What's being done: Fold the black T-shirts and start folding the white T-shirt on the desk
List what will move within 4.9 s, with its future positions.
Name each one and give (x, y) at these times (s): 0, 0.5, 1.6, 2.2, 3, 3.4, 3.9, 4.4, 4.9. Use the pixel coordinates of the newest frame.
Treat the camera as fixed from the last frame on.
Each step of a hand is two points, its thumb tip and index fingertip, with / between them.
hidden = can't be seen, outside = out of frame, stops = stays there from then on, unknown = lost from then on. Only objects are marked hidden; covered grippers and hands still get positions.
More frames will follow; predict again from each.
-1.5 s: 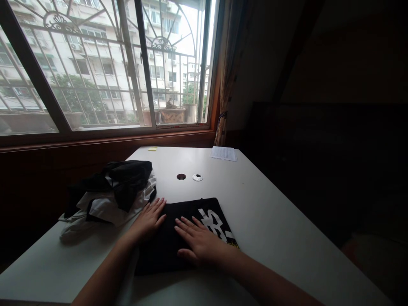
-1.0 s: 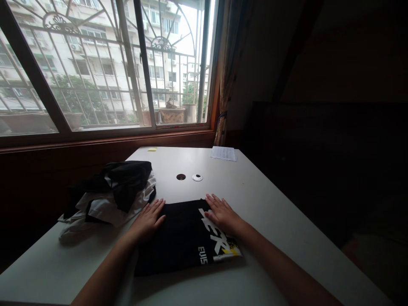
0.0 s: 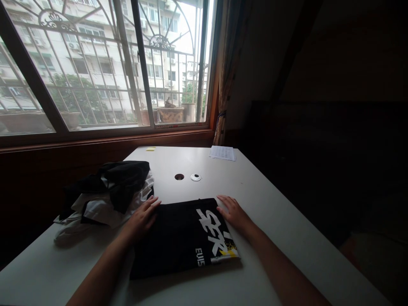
black T-shirt with yellow and white print: (182, 235) (182, 235) (184, 231) (173, 230) (173, 229) (185, 217) (216, 236) (208, 230) (208, 231)
left hand: (156, 214)/(162, 203) (180, 265)/(187, 259) (133, 250)/(145, 248) (127, 245)/(149, 236) (191, 263)/(196, 255) (180, 235)/(188, 233) (180, 203)/(180, 203) (176, 199)/(177, 191) (182, 210)/(187, 201)
right hand: (219, 207)/(217, 197) (218, 209)/(213, 202) (225, 223)/(215, 219) (210, 233)/(207, 231) (216, 212)/(209, 212) (228, 202)/(223, 200) (257, 159)/(254, 154) (208, 190)/(208, 181) (188, 236)/(189, 215)

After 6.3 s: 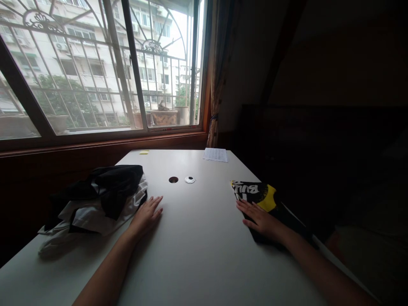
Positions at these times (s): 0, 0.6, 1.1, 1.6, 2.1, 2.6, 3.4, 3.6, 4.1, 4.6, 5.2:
black Nike T-shirt: (110, 186) (110, 186) (110, 186) (109, 185) (130, 193) (171, 214) (201, 215) (201, 215) (195, 214) (194, 217) (187, 215)
left hand: (161, 209)/(162, 198) (161, 210)/(163, 200) (151, 200)/(154, 193) (114, 201)/(115, 196) (172, 224)/(176, 226) (169, 233)/(176, 227) (155, 222)/(163, 216) (149, 211)/(155, 208) (131, 207)/(135, 196) (158, 218)/(157, 202) (130, 208)/(137, 200)
right hand: (243, 222)/(235, 206) (246, 223)/(242, 206) (251, 224)/(246, 208) (252, 222)/(246, 210) (250, 218)/(244, 209) (198, 249)/(194, 219) (258, 210)/(244, 199) (258, 213)/(244, 200) (252, 210)/(240, 196) (229, 224)/(218, 211) (243, 212)/(235, 204)

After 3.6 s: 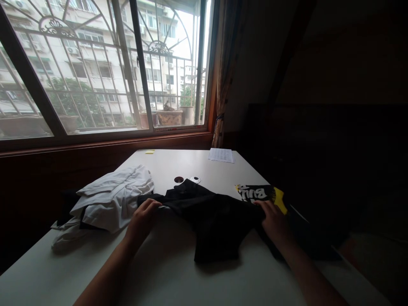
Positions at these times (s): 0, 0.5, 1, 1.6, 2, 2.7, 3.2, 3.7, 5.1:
black Nike T-shirt: (208, 216) (202, 215) (200, 217) (194, 216) (197, 216) (200, 212) (196, 213) (194, 212) (198, 215)
left hand: (156, 211)/(161, 207) (138, 206)/(142, 195) (164, 217)/(164, 201) (137, 207)/(144, 199) (186, 251)/(191, 242) (161, 204)/(161, 206) (160, 205)/(159, 208) (158, 204)/(157, 207) (158, 253)/(157, 217)
right hand: (267, 216)/(252, 202) (261, 213)/(249, 198) (236, 226)/(225, 212) (252, 215)/(243, 206) (260, 216)/(253, 208) (266, 206)/(263, 200) (253, 216)/(253, 216) (242, 225)/(234, 223) (267, 207)/(266, 203)

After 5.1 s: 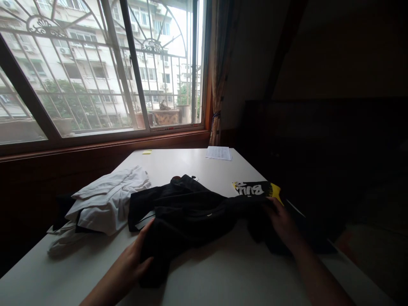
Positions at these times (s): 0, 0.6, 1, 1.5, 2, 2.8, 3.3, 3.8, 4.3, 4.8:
black Nike T-shirt: (194, 214) (201, 219) (207, 223) (201, 231) (198, 231) (189, 229) (188, 224) (187, 224) (182, 223) (183, 225)

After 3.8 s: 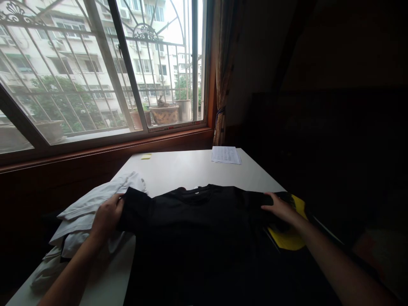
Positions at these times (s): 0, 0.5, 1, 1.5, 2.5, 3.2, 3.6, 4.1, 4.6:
black Nike T-shirt: (199, 255) (193, 256) (193, 253) (193, 249) (193, 249) (193, 249) (194, 246) (194, 246) hidden
left hand: (124, 199)/(126, 196) (138, 202)/(143, 192) (177, 203)/(174, 191) (177, 195)/(179, 188) (175, 195)/(175, 189) (175, 191)/(173, 184) (176, 188)/(173, 182) (176, 187)/(174, 180) unknown

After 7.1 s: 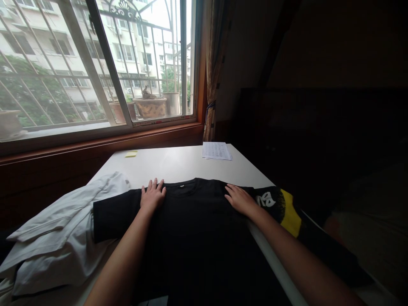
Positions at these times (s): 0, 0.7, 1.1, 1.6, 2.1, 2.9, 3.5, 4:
black Nike T-shirt: (194, 251) (194, 249) (193, 249) (189, 247) (195, 254) (197, 245) (197, 243) (195, 249)
left hand: (165, 188)/(163, 180) (164, 186)/(161, 178) (169, 186)/(170, 178) (260, 257)/(258, 230) (212, 214)/(213, 200) (157, 192)/(151, 185) (157, 189)/(152, 182) (171, 237)/(171, 217)
right hand: (227, 194)/(226, 186) (222, 186)/(222, 178) (240, 187)/(244, 187) (241, 179)/(237, 174) (231, 184)/(227, 181) (217, 184)/(219, 177) (216, 181)/(218, 174) (213, 217)/(213, 200)

